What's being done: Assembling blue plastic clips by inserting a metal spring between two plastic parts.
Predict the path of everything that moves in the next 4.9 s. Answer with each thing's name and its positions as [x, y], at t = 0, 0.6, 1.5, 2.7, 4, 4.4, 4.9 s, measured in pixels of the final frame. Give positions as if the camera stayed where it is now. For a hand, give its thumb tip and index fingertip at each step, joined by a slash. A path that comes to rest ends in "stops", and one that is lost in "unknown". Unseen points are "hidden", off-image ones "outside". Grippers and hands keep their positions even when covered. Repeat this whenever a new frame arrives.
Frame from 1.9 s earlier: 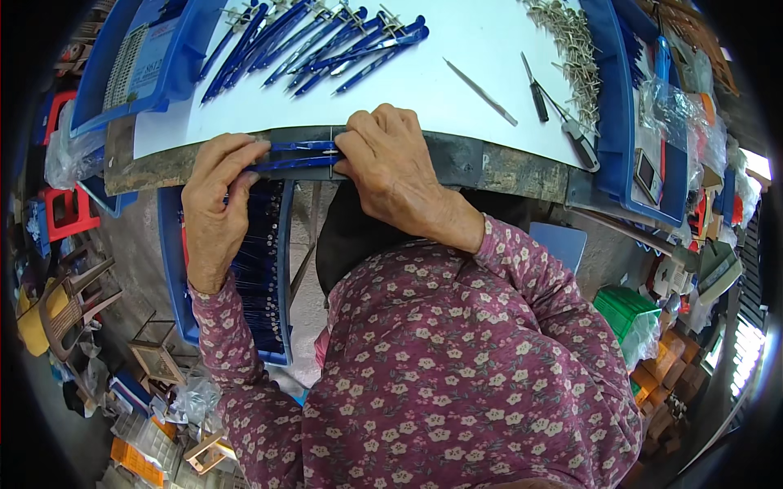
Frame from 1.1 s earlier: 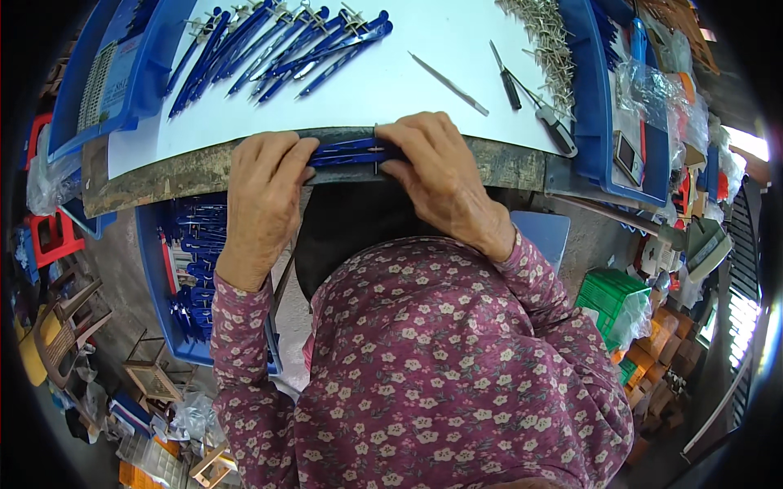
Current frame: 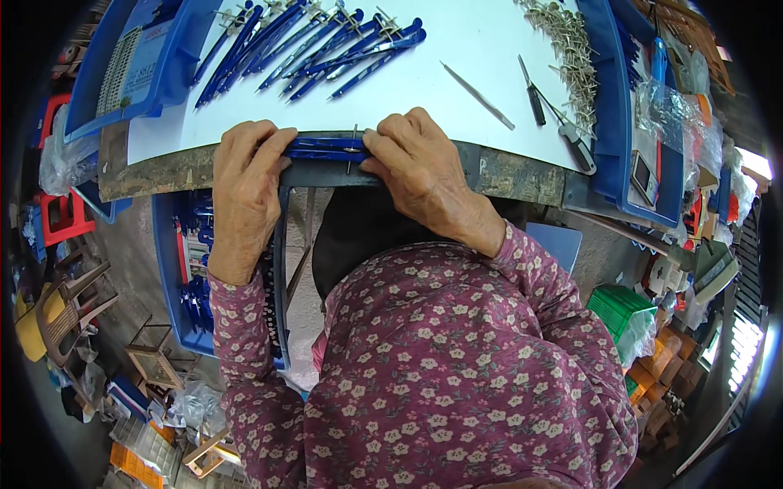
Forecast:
blue two-legged plastic clip with metal cross pin: [325, 149] [295, 148] [305, 181] [409, 150] [454, 138] [447, 139] [448, 142]
left hand: [277, 165]/[289, 134] [260, 166]/[261, 134] [300, 209]/[294, 197] [378, 167]/[389, 160] [459, 165]/[454, 153] [452, 169]/[446, 154] [447, 167]/[444, 153]
right hand: [372, 164]/[366, 141] [344, 160]/[339, 141] [350, 146]/[325, 129] [446, 145]/[434, 104] [487, 103]/[476, 69] [484, 105]/[471, 78] [481, 109]/[466, 74]

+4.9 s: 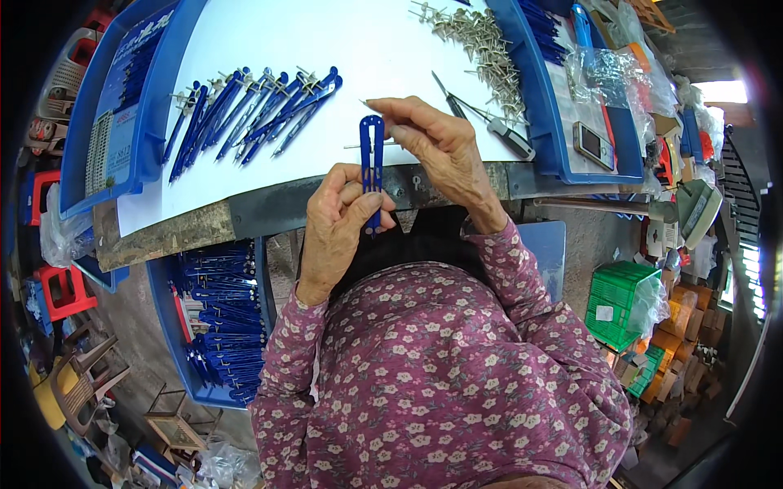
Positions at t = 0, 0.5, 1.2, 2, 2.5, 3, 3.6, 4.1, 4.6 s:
blue two-legged plastic clip with metal cross pin: [372, 170] [331, 194] [265, 209] [361, 187] [276, 213] [362, 195] [361, 198] [359, 187] [375, 172]
left hand: [378, 192]/[375, 180] [313, 203]/[327, 196] [242, 229]/[237, 210] [322, 205]/[327, 178] [253, 237]/[248, 216] [332, 213]/[336, 194] [330, 218]/[330, 199] [368, 199]/[365, 177] [367, 175]/[362, 161]
right hand: [392, 133]/[371, 106] [372, 186]/[349, 159] [311, 206]/[298, 186] [400, 197]/[390, 171] [327, 216]/[309, 192] [396, 203]/[400, 179] [396, 207]/[396, 182] [381, 191]/[381, 174] [379, 149]/[371, 130]

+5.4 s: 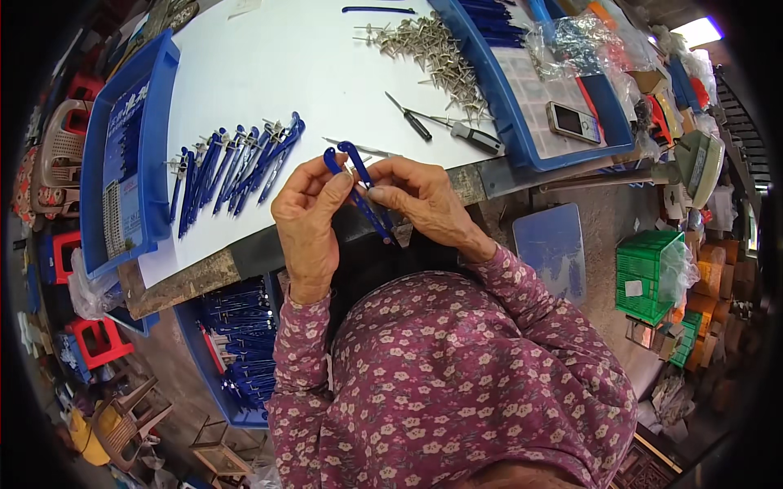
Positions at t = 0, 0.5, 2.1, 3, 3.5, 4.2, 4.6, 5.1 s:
blue two-legged plastic clip with metal cross pin: [361, 189] [378, 191] [427, 200] [416, 211] [397, 196] [390, 187] [392, 194] [391, 203]
left hand: [345, 176]/[341, 158] [357, 173]/[348, 153] [380, 181]/[378, 159] [406, 196]/[401, 165] [392, 182]/[383, 149] [405, 212]/[391, 170] [401, 220]/[394, 182] [397, 227]/[399, 206]
right hand: [374, 195]/[363, 182] [398, 192]/[379, 154] [450, 202]/[408, 233] [441, 214]/[417, 203] [407, 183]/[395, 191] [400, 178]/[392, 184] [404, 158]/[394, 179] [391, 173]/[388, 188]

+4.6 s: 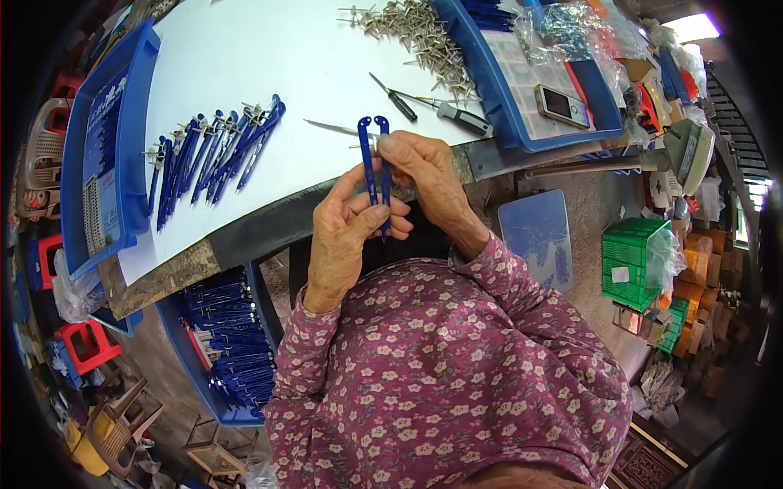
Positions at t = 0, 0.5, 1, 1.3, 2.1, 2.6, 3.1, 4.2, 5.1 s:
blue two-legged plastic clip with metal cross pin: [377, 177] [376, 186] [365, 192] [361, 199] [357, 200] [351, 204] [350, 205] stops
left hand: [387, 204]/[379, 165] [383, 212]/[385, 190] [374, 218]/[375, 197] [370, 224]/[369, 203] [365, 229]/[365, 206] unknown
right hand: [390, 139]/[379, 161] [376, 155]/[373, 171] [366, 161]/[366, 183] [353, 166]/[364, 183] [351, 174]/[357, 187] [346, 186]/[355, 192] [342, 188]/[353, 192] [342, 181]/[350, 191] [336, 188]/[341, 184]

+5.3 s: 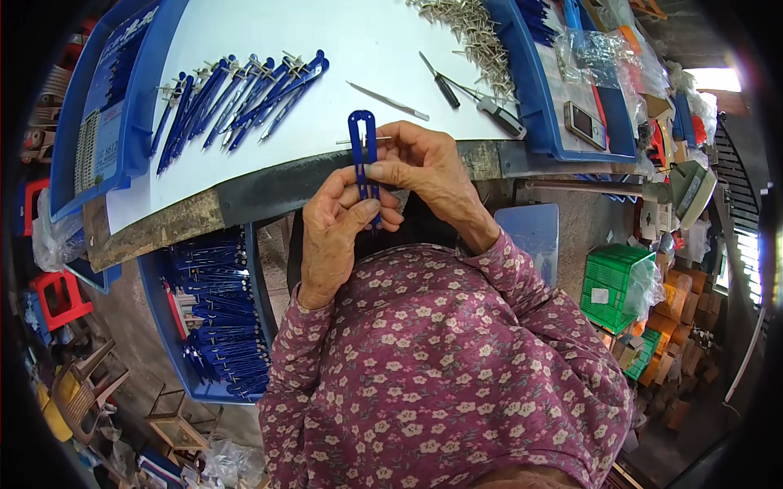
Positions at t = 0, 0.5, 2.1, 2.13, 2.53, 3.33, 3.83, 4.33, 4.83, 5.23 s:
blue two-legged plastic clip with metal cross pin: [367, 170] [360, 163] [170, 302] [172, 320] [201, 371] [178, 321] [162, 172] [237, 14] [237, 9] outside
right hand: [371, 167]/[366, 146] [377, 159]/[368, 140] [379, 182]/[369, 175] [379, 185]/[370, 178] [378, 193]/[370, 187] [375, 204]/[367, 199] [377, 214]/[367, 209] [385, 224]/[373, 221] stops

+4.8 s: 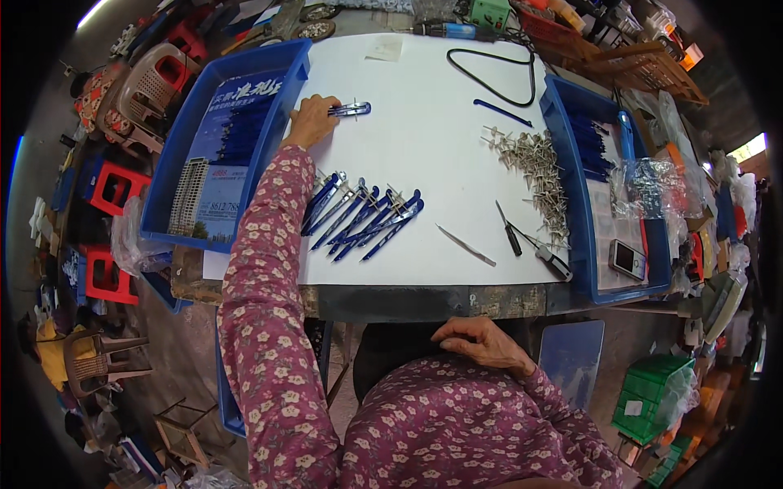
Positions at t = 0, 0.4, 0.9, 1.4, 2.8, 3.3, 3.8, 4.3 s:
blue two-legged plastic clip with metal cross pin: [344, 111] [343, 97] [339, 84] stops
single blue plastic clip leg with metal pin: hidden hidden hidden hidden hidden [284, 190] [315, 197] [441, 270]
left hand: [331, 121]/[339, 110] [332, 106]/[335, 94] [328, 93]/[328, 81] [341, 98]/[342, 90] [291, 196]/[286, 191] [286, 189]/[277, 187] [320, 205]/[315, 194] [448, 263]/[456, 256]
right hand: [444, 345]/[435, 341] [444, 344]/[434, 340] [442, 343]/[431, 342] [445, 340]/[433, 338] [474, 431]/[466, 423] [463, 420]/[453, 412] [462, 368]/[453, 362] [487, 328]/[479, 325]

